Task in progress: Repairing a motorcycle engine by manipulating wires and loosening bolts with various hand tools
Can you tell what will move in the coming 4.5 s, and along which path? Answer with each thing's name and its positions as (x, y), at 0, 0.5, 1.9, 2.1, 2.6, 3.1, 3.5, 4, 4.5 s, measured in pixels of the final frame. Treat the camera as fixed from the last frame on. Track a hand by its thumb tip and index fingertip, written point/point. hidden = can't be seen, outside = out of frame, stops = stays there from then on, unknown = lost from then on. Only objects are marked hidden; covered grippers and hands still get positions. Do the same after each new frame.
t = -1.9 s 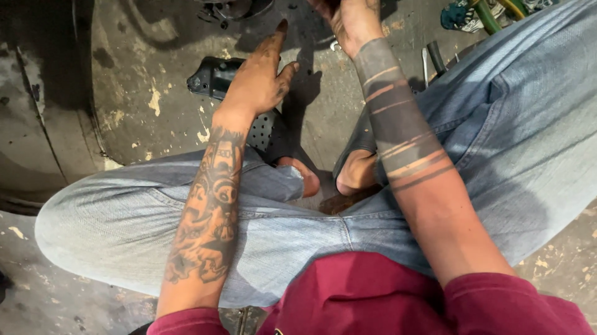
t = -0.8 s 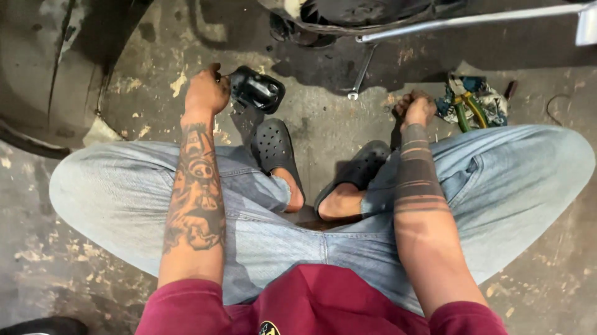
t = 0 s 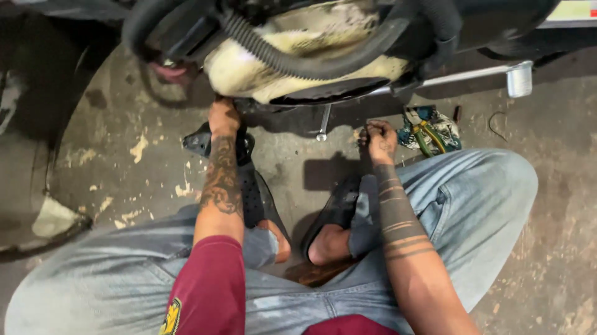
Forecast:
left hand: (230, 104)/(231, 107) (236, 117)/(235, 120) (327, 121)/(325, 116) (326, 123)/(324, 117) (325, 124)/(324, 117) (334, 126)/(333, 120) (333, 123)/(328, 118) (330, 123)/(325, 118) (328, 122)/(324, 117)
right hand: (371, 127)/(371, 123) (364, 117)/(364, 114) (344, 117)/(345, 112) (339, 113)/(341, 108) (340, 113)/(342, 107) (345, 105)/(335, 118) (350, 111)/(336, 104) (345, 110)/(335, 107) (345, 112)/(336, 105)

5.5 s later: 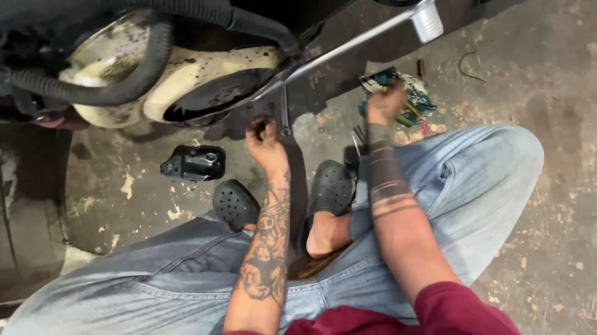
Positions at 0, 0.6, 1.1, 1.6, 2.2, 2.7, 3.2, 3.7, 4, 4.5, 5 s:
teal and white patterned rag: (403, 96) (402, 86) (491, 71) (235, 202) (251, 181) (262, 230) (269, 221) (267, 218) (276, 203) (271, 198) (258, 195)
small metal bolt: hidden (331, 114) (329, 116) hidden hidden (272, 162) (281, 156) hidden hidden hidden hidden
left hand: (270, 117)/(262, 118) (339, 118)/(336, 109) (327, 139)/(324, 114) (264, 183)/(269, 173) (203, 168)/(190, 146) (261, 186)/(275, 193) (277, 192)/(274, 189) (250, 175)/(260, 183) (258, 169)/(266, 171) (255, 172)/(260, 182) (246, 165)/(240, 153)
right hand: (379, 89)/(395, 83) (428, 65)/(432, 59) (510, 77)/(520, 57) (275, 186)/(261, 166) (286, 161)/(281, 149) (268, 176)/(272, 173) (291, 152)/(298, 167) (275, 174)/(276, 159) (276, 166)/(276, 156) (270, 158)/(266, 161) (257, 172)/(255, 159)

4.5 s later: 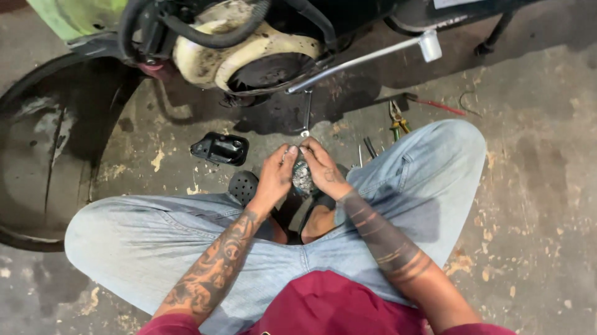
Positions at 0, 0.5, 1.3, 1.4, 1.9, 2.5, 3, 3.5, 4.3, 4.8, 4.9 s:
teal and white patterned rag: (302, 174) (286, 173) (289, 173) (293, 172) (297, 173) (297, 172) (299, 168) (303, 169) (302, 163) (299, 158) (296, 156)
left hand: (295, 150)/(294, 162) (281, 151)/(275, 143) (283, 147)/(290, 145) (287, 145)/(293, 148) (281, 153)/(295, 145) (286, 152)/(297, 144) (288, 145)/(297, 150) (289, 152)/(301, 147) (291, 142)/(290, 135) stops
right hand: (303, 148)/(298, 151) (292, 155)/(292, 145) (293, 153)/(297, 143) (295, 158)/(299, 143) (295, 155)/(294, 147) (294, 150)/(301, 138) (301, 149)/(298, 144) (297, 149)/(300, 147) (304, 144)/(304, 141) stops

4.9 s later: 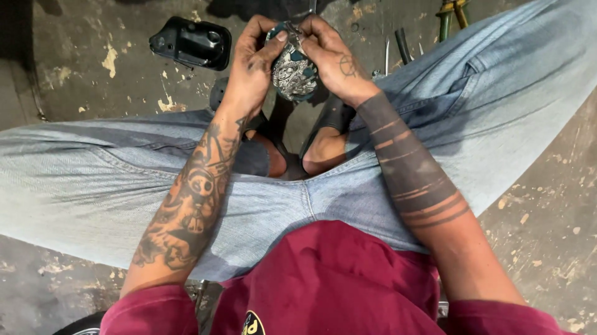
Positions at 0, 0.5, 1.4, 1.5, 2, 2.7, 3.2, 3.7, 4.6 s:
teal and white patterned rag: (294, 67) (304, 64) (293, 64) (285, 63) (284, 73) (290, 74) (297, 64) (293, 64) (285, 78)
small metal bolt: (298, 33) (305, 26) (299, 31) hidden hidden hidden (303, 31) (310, 36) hidden
left hand: (283, 39)/(282, 34) (293, 49)/(296, 32) (282, 39)/(287, 31) (274, 35)/(280, 32) (271, 49)/(271, 31) (275, 33)/(283, 61) (283, 36)/(282, 41) (293, 40)/(286, 35) (286, 58)/(276, 39)
right hand: (303, 43)/(298, 41) (309, 33)/(303, 35) (304, 35)/(299, 35) (298, 42)/(290, 38) (293, 48)/(286, 35) (296, 53)/(292, 43) (308, 44)/(300, 28) (313, 48)/(307, 29) (306, 49)/(297, 46)

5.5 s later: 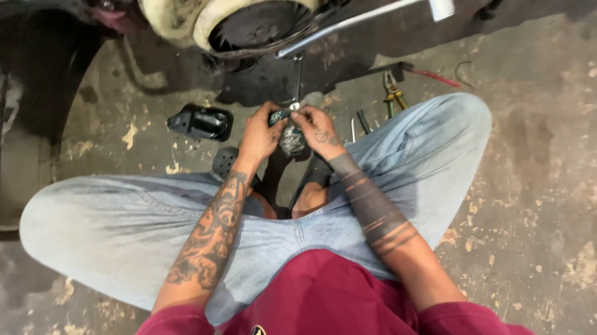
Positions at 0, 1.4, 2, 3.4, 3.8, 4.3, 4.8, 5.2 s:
teal and white patterned rag: (291, 135) (293, 129) (294, 137) (305, 136) (319, 138) (352, 120) (387, 64) (373, 68)
small metal bolt: hidden hidden hidden hidden hidden hidden (416, 81) (354, 84)
left hand: (286, 122)/(281, 113) (288, 118)/(290, 113) (282, 118)/(283, 102) (296, 133)/(296, 124) (303, 135)/(303, 128) (334, 115)/(331, 110) (377, 78)/(372, 65) (335, 93)/(338, 81)
right hand: (293, 114)/(295, 118) (299, 117)/(295, 109) (302, 133)/(299, 129) (307, 127)/(302, 117) (323, 128)/(323, 119) (375, 104)/(376, 98) (414, 90)/(423, 78) (356, 92)/(367, 78)

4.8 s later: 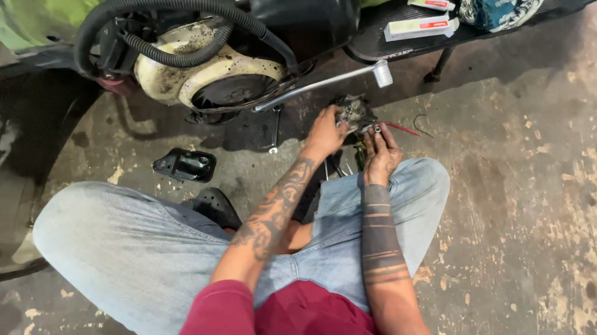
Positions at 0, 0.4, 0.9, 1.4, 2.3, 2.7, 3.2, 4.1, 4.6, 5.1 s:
small metal bolt: (377, 128) (323, 131) (284, 143) hidden hidden hidden hidden hidden hidden hidden
left hand: (344, 126)/(340, 114) (304, 139)/(308, 128) (284, 145)/(284, 140) (254, 127)/(249, 121) (257, 119)/(251, 116) (258, 122)/(251, 118) (256, 120)/(252, 116) (252, 117)/(247, 112) (254, 115)/(249, 111) (256, 115)/(251, 112)
right hand: (376, 135)/(383, 125) (324, 138)/(333, 126) (283, 150)/(284, 137) (286, 118)/(289, 119) (276, 115)/(279, 111) stops

